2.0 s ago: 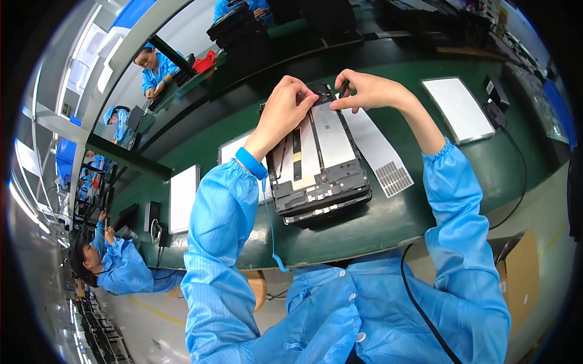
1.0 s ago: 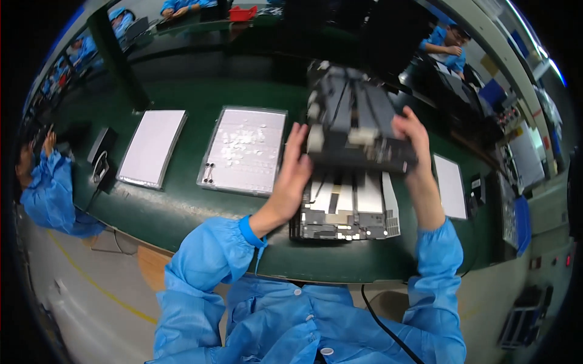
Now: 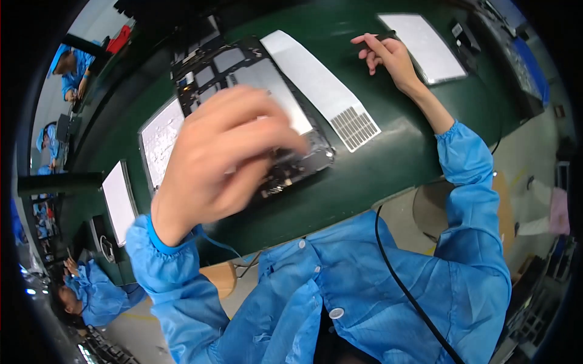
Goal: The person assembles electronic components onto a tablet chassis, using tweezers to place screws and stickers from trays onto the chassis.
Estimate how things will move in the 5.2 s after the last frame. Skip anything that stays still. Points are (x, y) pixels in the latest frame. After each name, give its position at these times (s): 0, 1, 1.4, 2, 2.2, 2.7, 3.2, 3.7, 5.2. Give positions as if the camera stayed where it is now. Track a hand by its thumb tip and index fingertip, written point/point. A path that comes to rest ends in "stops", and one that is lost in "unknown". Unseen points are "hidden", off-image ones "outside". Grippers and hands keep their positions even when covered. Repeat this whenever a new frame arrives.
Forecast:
black tweezers: (383, 37) (376, 52) (224, 24) (216, 38) (214, 38) (246, 11) (360, 87) (362, 77) (248, 23)
small grey sticker: hidden (350, 72) (203, 67) (206, 77) (203, 77) hidden hidden hidden hidden
small grey sticker: hidden hidden hidden hidden hidden hidden (343, 121) (346, 108) (234, 58)
left hand: (252, 148)/(288, 138) (351, 141)/(345, 119) (196, 102)/(181, 79) (199, 99)/(186, 77) (196, 100)/(192, 79) (184, 100)/(194, 88) (303, 109)/(316, 110) (306, 113)/(318, 112) (220, 73)/(228, 59)
right hand: (364, 36)/(350, 39) (371, 48)/(362, 53) (209, 28)/(218, 39) (199, 42)/(216, 50) (198, 44)/(213, 51) (254, 1)/(255, 7) (354, 88)/(351, 92) (352, 74)/(349, 82) (234, 21)/(246, 33)

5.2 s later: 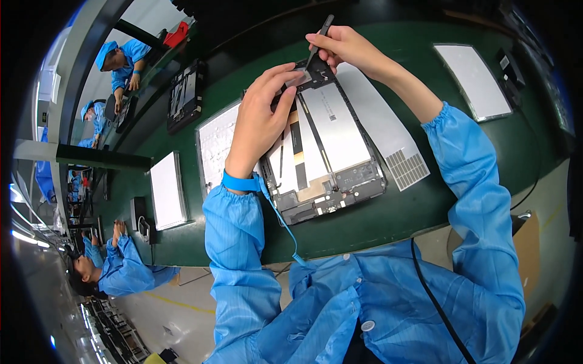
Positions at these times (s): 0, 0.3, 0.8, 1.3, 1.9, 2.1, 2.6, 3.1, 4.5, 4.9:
black tweezers: (319, 41) (322, 41) (324, 22) (204, 164) (198, 121) (202, 114) (202, 118) (203, 113) (325, 26) (322, 46)
small round black wired component: hidden hidden (210, 201) (210, 201) (197, 164) (198, 157) (199, 158) (203, 152) (304, 53) (317, 75)
left hand: (292, 87)/(300, 75) (301, 89)/(308, 80) (194, 135)/(196, 116) (187, 150)/(185, 137) (191, 146)/(192, 138) (210, 151)/(206, 146) (212, 154)/(205, 150) (219, 158)/(215, 157) (283, 57)/(281, 53) (301, 79)/(297, 77)
right hand: (306, 38)/(315, 51) (309, 37)/(317, 48) (306, 29)/(292, 27) (217, 181)/(208, 173) (202, 145)/(200, 129) (203, 135)/(203, 122) (198, 138)/(200, 127) (198, 131)/(200, 119) (300, 51)/(318, 40) (313, 72)/(322, 48)

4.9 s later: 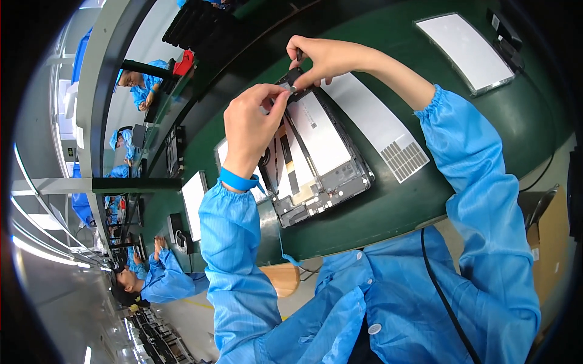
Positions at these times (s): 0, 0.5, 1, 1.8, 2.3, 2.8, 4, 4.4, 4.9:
black tweezers: (299, 56) (301, 62) (300, 68) (337, 111) (276, 22) (353, 26) (411, 104) (373, 55) (270, 79)
black and silver tablet chassis: (305, 148) (305, 148) (305, 148) (275, 152) (240, 68) (204, 120) stops
small grey sticker: hidden hidden hidden hidden hidden hidden (393, 136) (349, 82) (270, 112)
left hand: (283, 95)/(280, 93) (295, 96)/(290, 95) (290, 97)/(284, 97) (249, 178)/(236, 141) (296, 160)/(261, 140) (269, 173)/(261, 156) (392, 181)/(397, 157) (268, 131)/(249, 108) (273, 130)/(252, 113)
right hand: (296, 84)/(300, 58) (294, 87)/(298, 69) (296, 91)/(299, 72) (319, 128)/(321, 102) (268, 37)/(271, 22) (346, 27)/(336, 29) (403, 107)/(398, 113) (361, 51)/(358, 57) (257, 84)/(275, 87)

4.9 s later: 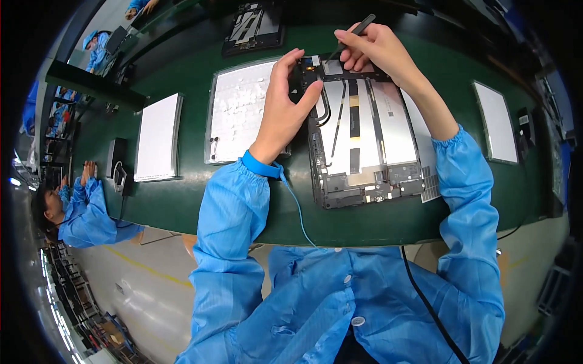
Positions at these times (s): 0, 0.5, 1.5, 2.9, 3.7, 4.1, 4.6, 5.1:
black tweezers: (351, 37) (348, 37) (446, 149) (385, 41) (418, 30) (222, 125) (219, 112) (245, 74)
small grey sticker: hidden hidden (422, 169) (361, 63) hidden hidden hidden hidden
small round black wired component: hidden hidden hidden hidden hidden (212, 142) (212, 139) (240, 109)
left hand: (320, 85)/(302, 55) (318, 82)/(322, 63) (410, 152)/(407, 154) (352, 67)/(358, 59) (310, 78)/(321, 53) (192, 103)/(196, 90) (191, 97)/(195, 84) (233, 106)/(232, 99)
right hand: (338, 32)/(345, 47) (334, 35)/(340, 46) (442, 146)/(438, 149) (375, 34)/(375, 47) (403, 27)/(390, 21) (235, 125)/(218, 129) (230, 126)/(217, 122) (239, 100)/(240, 85)

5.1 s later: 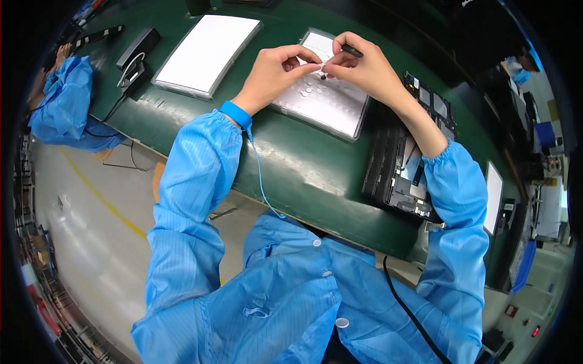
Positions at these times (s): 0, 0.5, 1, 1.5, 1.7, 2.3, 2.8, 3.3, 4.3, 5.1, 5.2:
black tweezers: (349, 50) (354, 45) (350, 40) (346, 43) (348, 43) (376, 33) (495, 105) (482, 112) (447, 111) (455, 178) (464, 178)
small round black wired component: (323, 76) (322, 71) (316, 66) (317, 67) (318, 69) (349, 55) (485, 94) (469, 106) (436, 114) hidden hidden
left hand: (314, 68)/(316, 61) (302, 84)/(308, 73) (311, 65)/(310, 63) (305, 69)/(307, 63) (306, 72)/(307, 66) (341, 59)/(337, 51) (477, 96)/(484, 84) (463, 102)/(467, 98) (436, 116)/(435, 110) (412, 126)/(400, 78) (409, 118)/(394, 70)
right hand: (327, 67)/(336, 56) (328, 60)/(339, 48) (326, 58)/(333, 46) (324, 58)/(330, 45) (326, 57)/(334, 46) (357, 47)/(364, 34) (487, 100)/(483, 92) (473, 109)/(472, 105) (436, 113)/(438, 102) (442, 172)/(457, 169) (451, 165)/(466, 164)

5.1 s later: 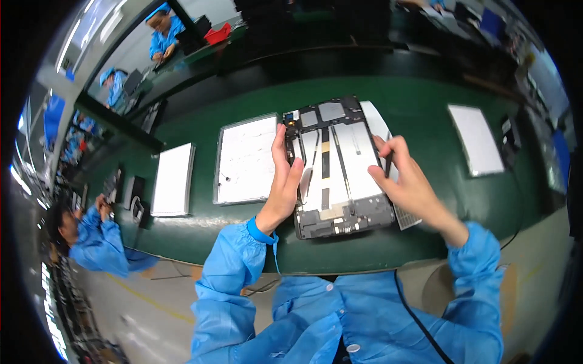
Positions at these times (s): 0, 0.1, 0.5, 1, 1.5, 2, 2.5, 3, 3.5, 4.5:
black tweezers: (389, 162) (396, 155) (348, 49) (387, 77) (420, 179) (419, 177) (411, 128) (326, 107) (323, 109) (420, 179)
black and silver tablet chassis: (338, 167) (329, 162) (301, 69) (248, 96) stops
small grey sticker: hidden hidden hidden hidden (398, 201) (399, 200) (385, 133) (305, 133) (303, 135) hidden
left hand: (300, 158)/(280, 125) (283, 159)/(269, 125) (320, 170)/(298, 138) (326, 192)/(338, 187) (393, 235)/(398, 213) (396, 231)/(397, 208) (296, 120)/(302, 112) (292, 149)/(291, 126) (292, 148)/(298, 133) (385, 194)/(390, 190)
right hand: (370, 167)/(386, 152) (372, 155)/(389, 140) (328, 55)/(340, 49) (375, 72)/(364, 74) (414, 177)/(409, 179) (410, 179)/(408, 181) (412, 119)/(403, 120) (313, 105)/(321, 113) (310, 108)/(319, 115) (415, 177)/(412, 179)

